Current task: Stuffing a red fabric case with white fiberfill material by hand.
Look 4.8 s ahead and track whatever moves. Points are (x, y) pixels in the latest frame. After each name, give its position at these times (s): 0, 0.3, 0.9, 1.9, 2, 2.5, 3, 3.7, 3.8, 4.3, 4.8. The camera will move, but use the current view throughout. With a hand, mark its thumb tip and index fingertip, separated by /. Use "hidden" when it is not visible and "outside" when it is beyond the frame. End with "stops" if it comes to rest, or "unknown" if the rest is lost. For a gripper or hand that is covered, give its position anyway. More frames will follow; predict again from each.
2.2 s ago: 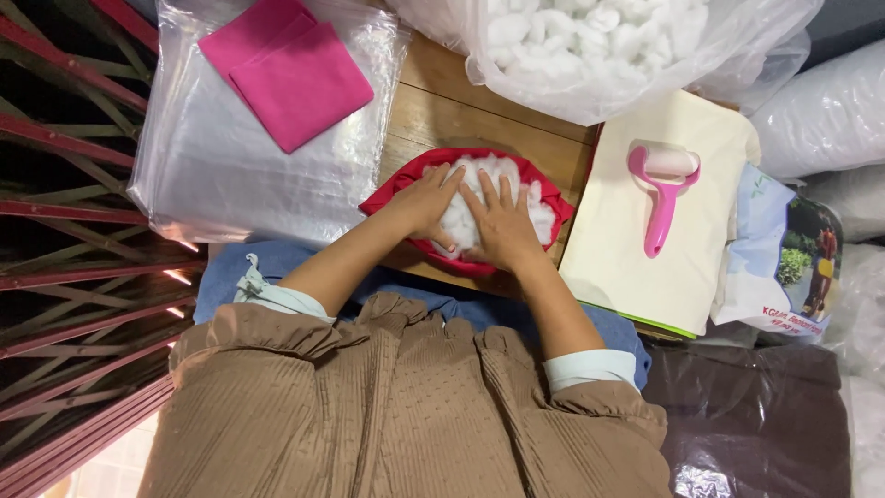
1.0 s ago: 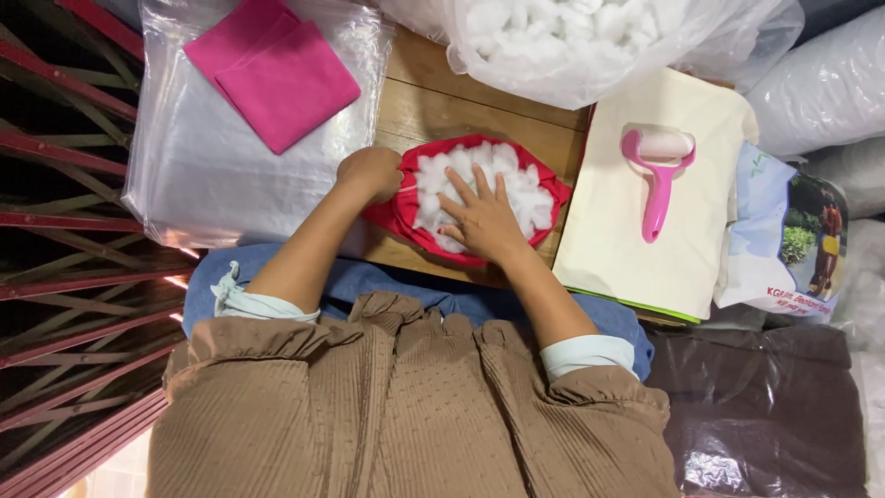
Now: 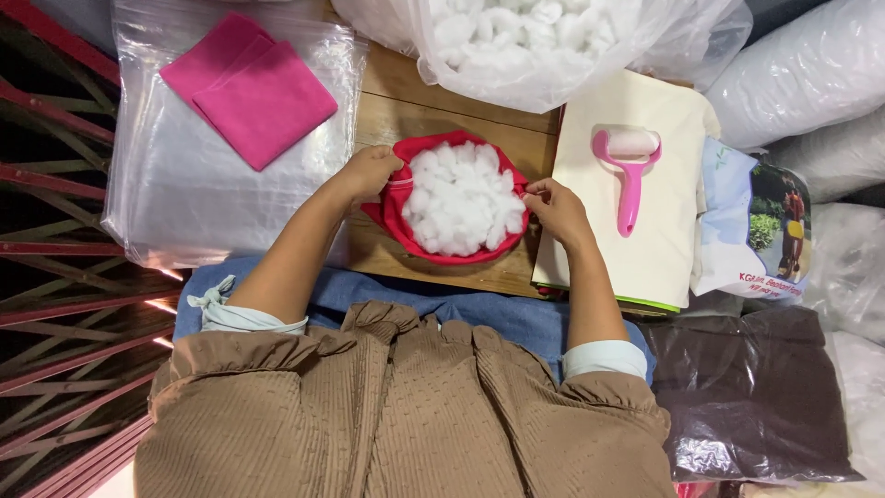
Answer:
red fabric case: (454, 198) (459, 195) (463, 182) (482, 173) (479, 175) (481, 178) (465, 195) (472, 190) (467, 195) (479, 183) (472, 164)
left hand: (406, 171)/(403, 180) (408, 163)/(404, 168) (401, 136)/(408, 136) (385, 150)/(391, 137) (397, 155)/(418, 125) (383, 175)/(421, 126) (401, 178)/(402, 165) (403, 195)/(406, 193) (403, 193)/(406, 186) (403, 169)/(406, 165) (376, 160)/(384, 126)
right hand: (523, 200)/(527, 192) (526, 176)/(525, 183) (537, 187)/(534, 156) (564, 189)/(574, 174) (560, 192)/(569, 175) (572, 186)/(579, 186) (527, 203)/(542, 154) (555, 200)/(572, 173) (542, 209)/(544, 194) (551, 193)/(548, 183) (561, 180)/(549, 153)

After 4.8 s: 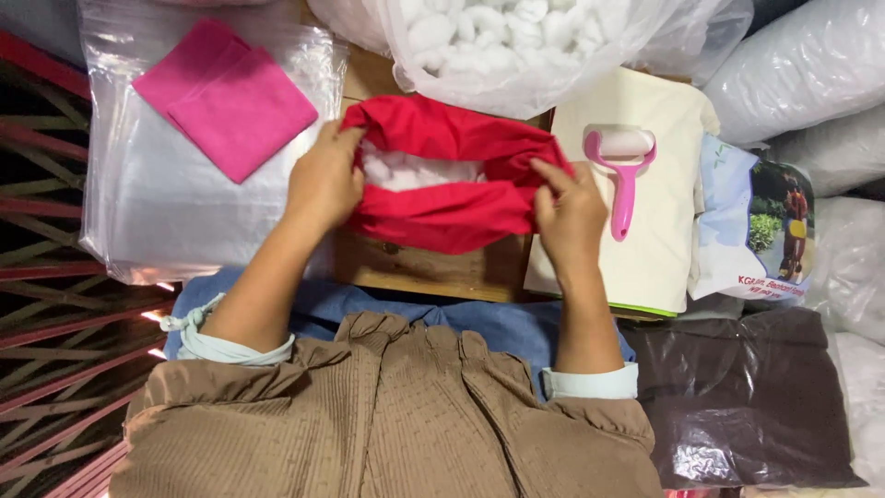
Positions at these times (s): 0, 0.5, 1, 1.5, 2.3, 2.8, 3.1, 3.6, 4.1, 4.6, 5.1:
red fabric case: (454, 174) (460, 201) (463, 203) (468, 194) (446, 204) (447, 210) (442, 214) (443, 207) (459, 194) (457, 188) (446, 196)
left hand: (354, 172)/(361, 136) (372, 242)/(384, 178) (383, 183)/(400, 162) (361, 184)/(383, 131) (435, 228)/(436, 215) (425, 271)/(428, 269) (403, 302)/(406, 303) (408, 213)/(409, 211) (378, 186)/(392, 164) (356, 207)/(377, 148) (386, 188)/(390, 173)
right hand: (546, 189)/(532, 162) (546, 229)/(549, 174) (543, 233)/(542, 156) (565, 213)/(551, 171) (484, 202)/(475, 197) (527, 159)/(515, 153) (513, 142)/(501, 135) (502, 207)/(503, 205) (546, 223)/(534, 181) (555, 217)/(544, 176) (516, 213)/(499, 177)

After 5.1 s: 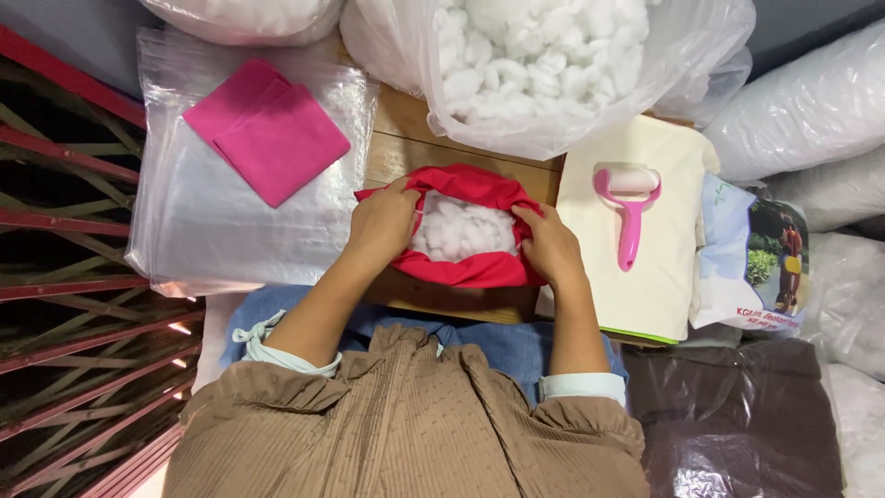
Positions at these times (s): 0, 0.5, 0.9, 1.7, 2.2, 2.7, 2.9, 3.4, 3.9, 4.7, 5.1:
red fabric case: (465, 225) (481, 233) (459, 228) (477, 228) (463, 229) (471, 226) (472, 228) (469, 231) (457, 227) stops
left hand: (410, 217)/(414, 203) (416, 206)/(444, 187) (418, 246)/(394, 247) (408, 198)/(401, 164) (403, 213)/(417, 165) (435, 244)/(430, 187) (459, 280)/(451, 249) (429, 221)/(430, 204) (440, 219)/(448, 192) (439, 201)/(444, 169) (441, 213)/(449, 180)
right hand: (528, 243)/(513, 209) (539, 262)/(532, 232) (490, 211)/(479, 204) (560, 234)/(558, 208) (525, 223)/(523, 192) (519, 239)/(530, 188) (501, 260)/(512, 208) (508, 221)/(502, 191) (494, 223)/(489, 192) (462, 211)/(470, 175) (458, 220)/(466, 184)

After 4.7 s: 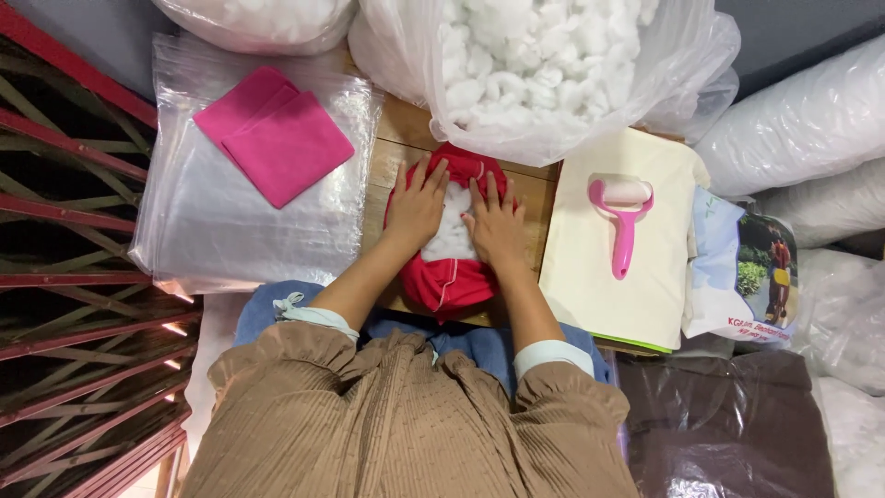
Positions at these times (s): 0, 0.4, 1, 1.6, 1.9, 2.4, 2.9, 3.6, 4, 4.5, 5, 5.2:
handful of white fiberfill: hidden hidden hidden (493, 121) (519, 67) (550, 134) (467, 224) (468, 222) hidden hidden hidden hidden
left hand: (440, 204)/(446, 173) (442, 215)/(450, 184) (476, 243)/(486, 191) (475, 115)/(485, 109) (481, 79)/(496, 64) (509, 160)/(553, 103) (453, 252)/(461, 198) (436, 232)/(459, 213) (440, 238)/(445, 228) (452, 223)/(448, 217) (437, 245)/(432, 236) (455, 230)/(452, 198)
right hand: (463, 214)/(471, 180) (458, 223)/(467, 188) (498, 221)/(507, 179) (500, 137)/(493, 114) (538, 92)/(531, 63) (579, 158)/(571, 124) (485, 235)/(489, 199) (493, 224)/(507, 189) (477, 259)/(469, 237) (458, 229)/(452, 209) (441, 216)/(431, 191) (496, 205)/(491, 180)

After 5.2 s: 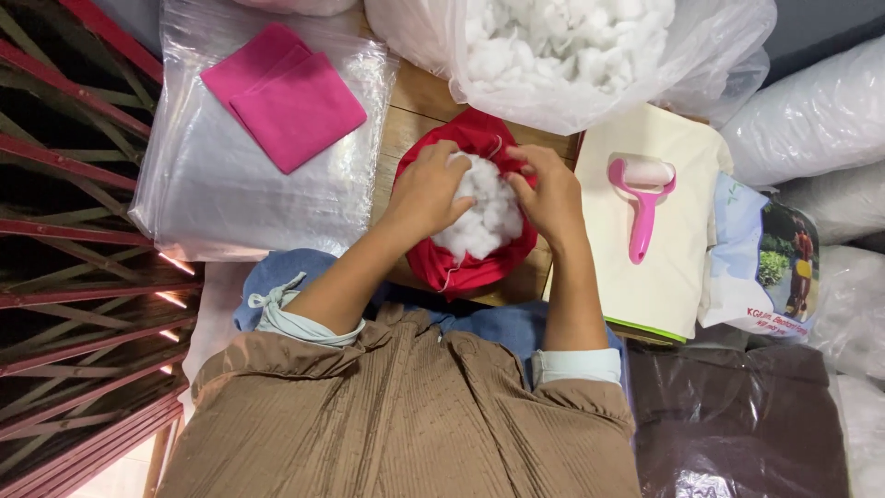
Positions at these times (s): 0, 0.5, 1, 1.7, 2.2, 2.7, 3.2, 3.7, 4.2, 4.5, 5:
handful of white fiberfill: hidden hidden hidden hidden hidden hidden (519, 81) (547, 120) (474, 191) (478, 203) (487, 192)
left hand: (468, 202)/(466, 168) (464, 238)/(465, 180) (468, 208)/(463, 181) (439, 234)/(463, 176) (460, 250)/(477, 174) (483, 224)/(498, 165) (493, 79)/(501, 81) (538, 140)/(532, 137) (456, 207)/(463, 158) (468, 226)/(479, 208) (481, 186)/(474, 163)
right hand: (512, 177)/(508, 150) (484, 223)/(480, 191) (483, 196)/(480, 170) (492, 253)/(476, 211) (484, 209)/(489, 169) (509, 208)/(508, 171) (525, 94)/(508, 90) (574, 155)/(571, 145) (494, 214)/(509, 174) (491, 227)/(485, 207) (511, 218)/(526, 164)

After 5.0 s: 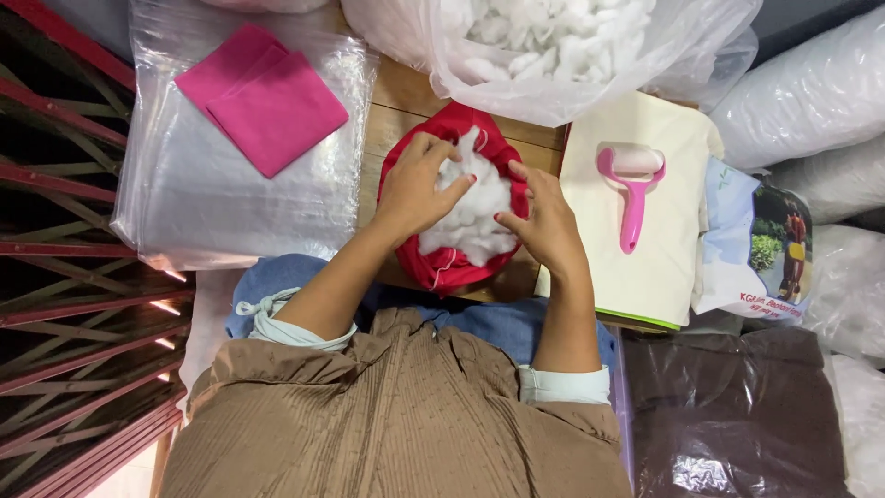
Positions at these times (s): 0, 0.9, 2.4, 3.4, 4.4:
left hand: (467, 185)/(458, 162) (446, 198)/(455, 165) (448, 223)/(459, 190) (437, 227)/(451, 211) (460, 226)/(474, 160)
right hand: (498, 216)/(512, 161) (500, 215)/(498, 176) (466, 241)/(461, 192) (471, 241)/(470, 225) (486, 227)/(488, 160)

